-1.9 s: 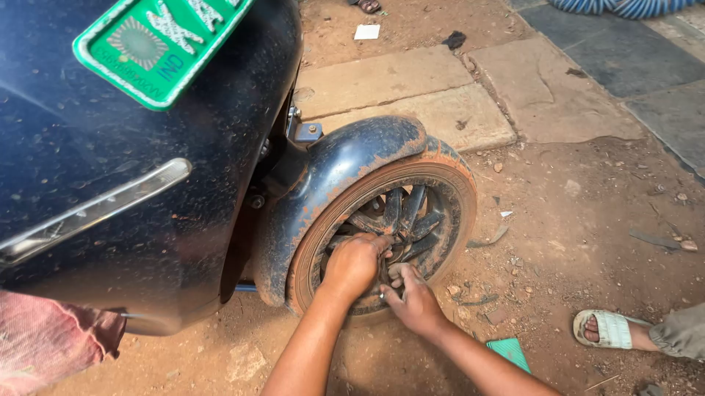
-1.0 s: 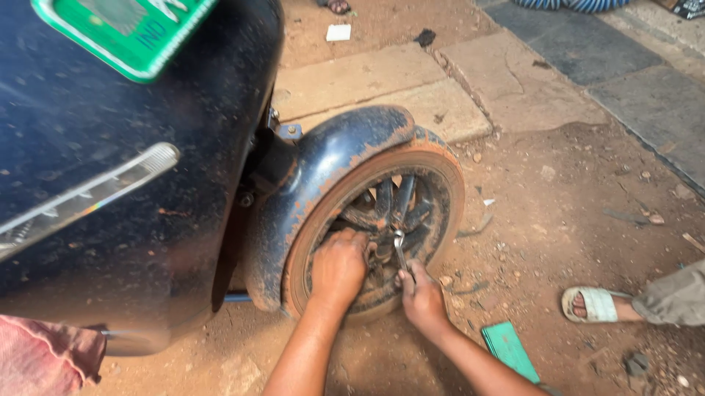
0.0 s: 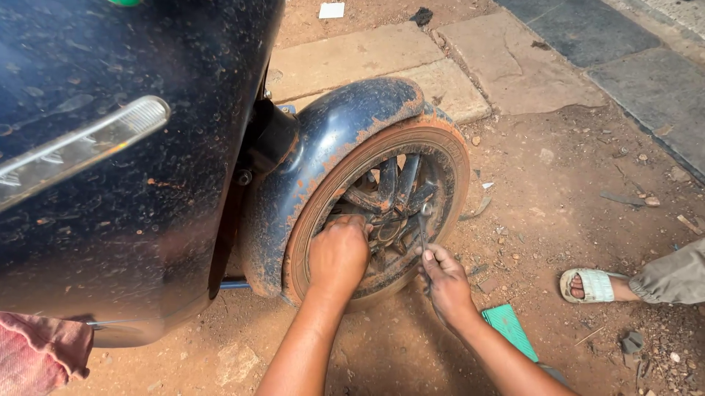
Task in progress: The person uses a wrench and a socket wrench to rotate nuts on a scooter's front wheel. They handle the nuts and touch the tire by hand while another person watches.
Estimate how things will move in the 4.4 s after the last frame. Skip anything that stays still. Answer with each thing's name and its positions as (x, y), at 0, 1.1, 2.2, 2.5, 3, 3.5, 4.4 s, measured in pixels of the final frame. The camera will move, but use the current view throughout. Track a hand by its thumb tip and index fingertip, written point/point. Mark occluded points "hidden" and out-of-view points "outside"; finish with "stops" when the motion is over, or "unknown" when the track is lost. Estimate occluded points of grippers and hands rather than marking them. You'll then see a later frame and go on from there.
silver ring spanner: (425, 242) (421, 249) (361, 262) (297, 270) (333, 227) (356, 213) (338, 208)
left hand: (357, 229)/(359, 225) (363, 228)/(358, 232) (361, 311)/(340, 266) (276, 284)/(284, 275) (311, 218)/(303, 230) (350, 200)/(337, 211) (338, 209)/(322, 217)
right hand: (428, 253)/(416, 253) (407, 252)/(401, 248) (357, 272)/(350, 282) (384, 228)/(381, 216) (387, 227)/(383, 220) (387, 227)/(383, 220) (340, 240)/(345, 216)

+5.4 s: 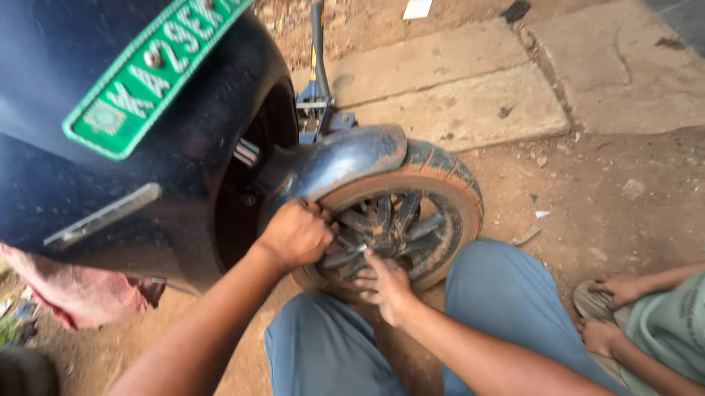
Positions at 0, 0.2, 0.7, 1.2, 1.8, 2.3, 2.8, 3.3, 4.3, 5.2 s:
silver ring spanner: (328, 229) (331, 237) (328, 233) (316, 226) (315, 230) (317, 278) (323, 276) (334, 300) (333, 337) (335, 336)
L-shaped hex key wrench: hidden hidden hidden hidden (375, 245) (384, 254) (379, 256) (391, 249) hidden (372, 252)
left hand: (329, 230)/(318, 233) (322, 237)/(319, 234) (321, 236)/(324, 221) (334, 245)/(337, 224) (335, 246)/(335, 226) (334, 281)/(333, 274) (339, 275)/(340, 272) (342, 299)/(344, 299) (340, 344)/(342, 346) (340, 345)/(346, 343)
right hand: (368, 253)/(367, 262) (352, 238)/(340, 242) (354, 237)/(344, 235) (355, 239)/(346, 234) (354, 239)/(344, 237) (358, 262)/(363, 256) (359, 260)/(362, 254) (388, 257)/(397, 256) (357, 267)/(358, 238) (368, 255)/(375, 260)

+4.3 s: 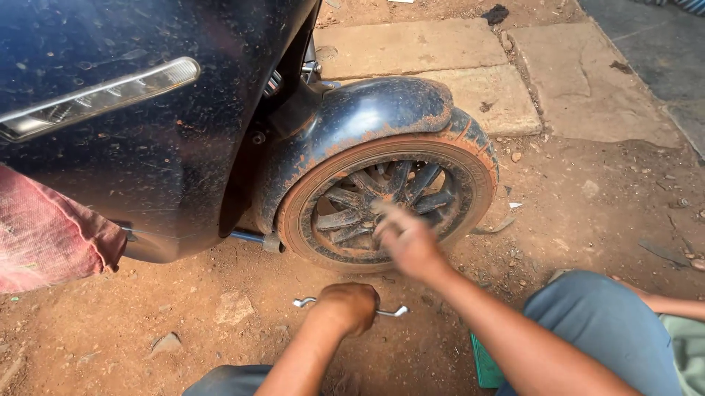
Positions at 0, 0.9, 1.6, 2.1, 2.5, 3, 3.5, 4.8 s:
silver ring spanner: (351, 308) (356, 305) (343, 293) (339, 292) (335, 287) (365, 264) (391, 261) (476, 210)
L-shaped hex key wrench: hidden (399, 216) (392, 223) (378, 213) (379, 215) (375, 218) (376, 214) (401, 208)
left hand: (360, 314)/(360, 317) (364, 315)/(368, 313) (366, 295)/(362, 297) (367, 291)/(353, 293) (361, 280)/(344, 281) (373, 223)/(368, 229) (379, 207)/(379, 225) (376, 205)/(393, 216)
right hand: (386, 230)/(387, 199) (397, 218)/(401, 225) (386, 227)/(390, 219) (379, 225)/(385, 215) (374, 225)/(378, 220) (378, 227)/(378, 222) (386, 269)/(398, 261) (489, 218)/(508, 240)

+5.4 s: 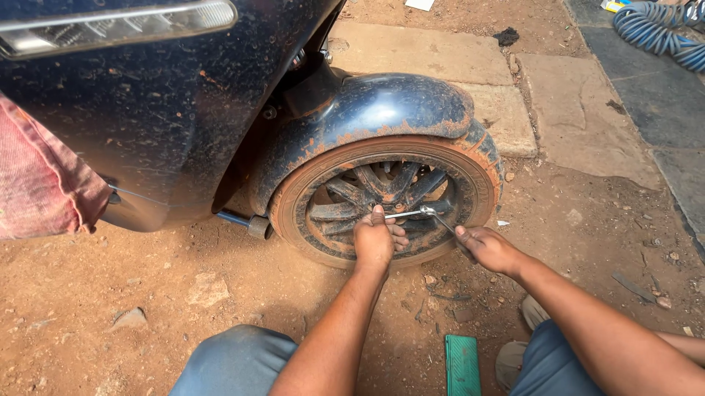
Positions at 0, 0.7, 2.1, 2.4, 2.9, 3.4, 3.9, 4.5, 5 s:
left hand: (377, 206)/(393, 221) (369, 204)/(387, 218) (367, 206)/(384, 211) stops
right hand: (458, 227)/(470, 254) (447, 233)/(460, 251) (450, 231)/(469, 247) (449, 233)/(462, 248) (455, 234)/(472, 254) (462, 232)/(473, 249) (463, 248)/(479, 258) (457, 244)/(458, 255) (456, 249)/(458, 260)

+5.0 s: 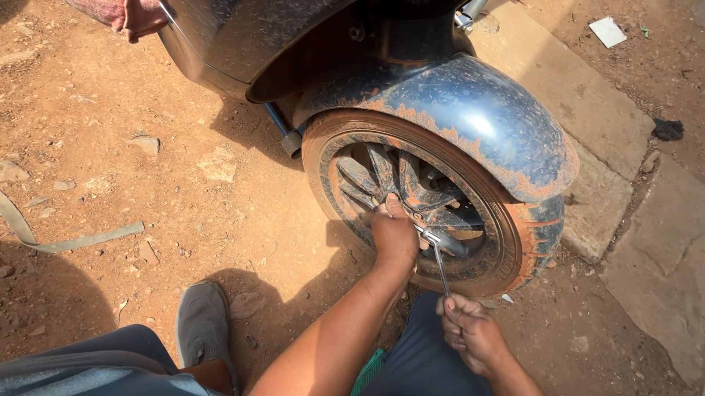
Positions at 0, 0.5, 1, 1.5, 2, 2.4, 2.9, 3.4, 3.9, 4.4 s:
silver ring spanner: (445, 283) (448, 280) (445, 288) (495, 316) (496, 277) (452, 237) (374, 219) (351, 197) (317, 162) (349, 195)
left hand: (391, 193)/(408, 212) (398, 197)/(407, 211) (393, 194)/(409, 209) (404, 196)/(416, 214) (395, 196)/(412, 215) (403, 204)/(418, 216) (400, 218)/(418, 216) (398, 201)/(415, 212) (429, 200)/(444, 208) (411, 176)/(425, 185)
right hand: (448, 299)/(442, 310) (447, 297)/(442, 309) (434, 299)/(433, 300) (489, 329)/(476, 294) (490, 290)/(460, 269) (465, 252)/(470, 238) (343, 184)/(362, 177) (307, 155)/(342, 165) (307, 114)/(330, 129) (272, 181)/(282, 188)

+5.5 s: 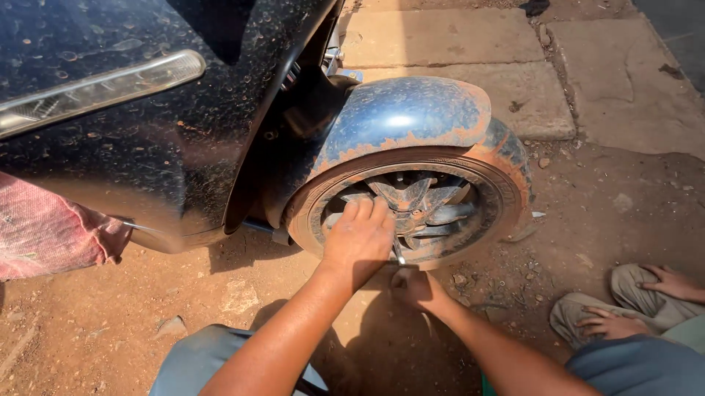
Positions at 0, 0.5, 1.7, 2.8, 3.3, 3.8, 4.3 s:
silver ring spanner: (401, 267) (389, 239) (390, 299) (428, 258) (444, 248) (446, 243) (440, 232)
L-shaped hex key wrench: hidden hidden hidden (400, 250) (407, 243) (402, 240) (400, 234)
left hand: (382, 234)/(383, 215) (390, 242)/(379, 240) (381, 281)/(381, 284) (387, 234)/(394, 245) (384, 232)/(394, 245) (381, 232)/(390, 245) (377, 228)/(389, 239)
right hand: (393, 292)/(394, 287) (389, 249)/(393, 241) (381, 293)/(382, 285) (412, 255)/(418, 246) (422, 245)/(423, 241) (421, 235)/(420, 234) (416, 226)/(419, 223)

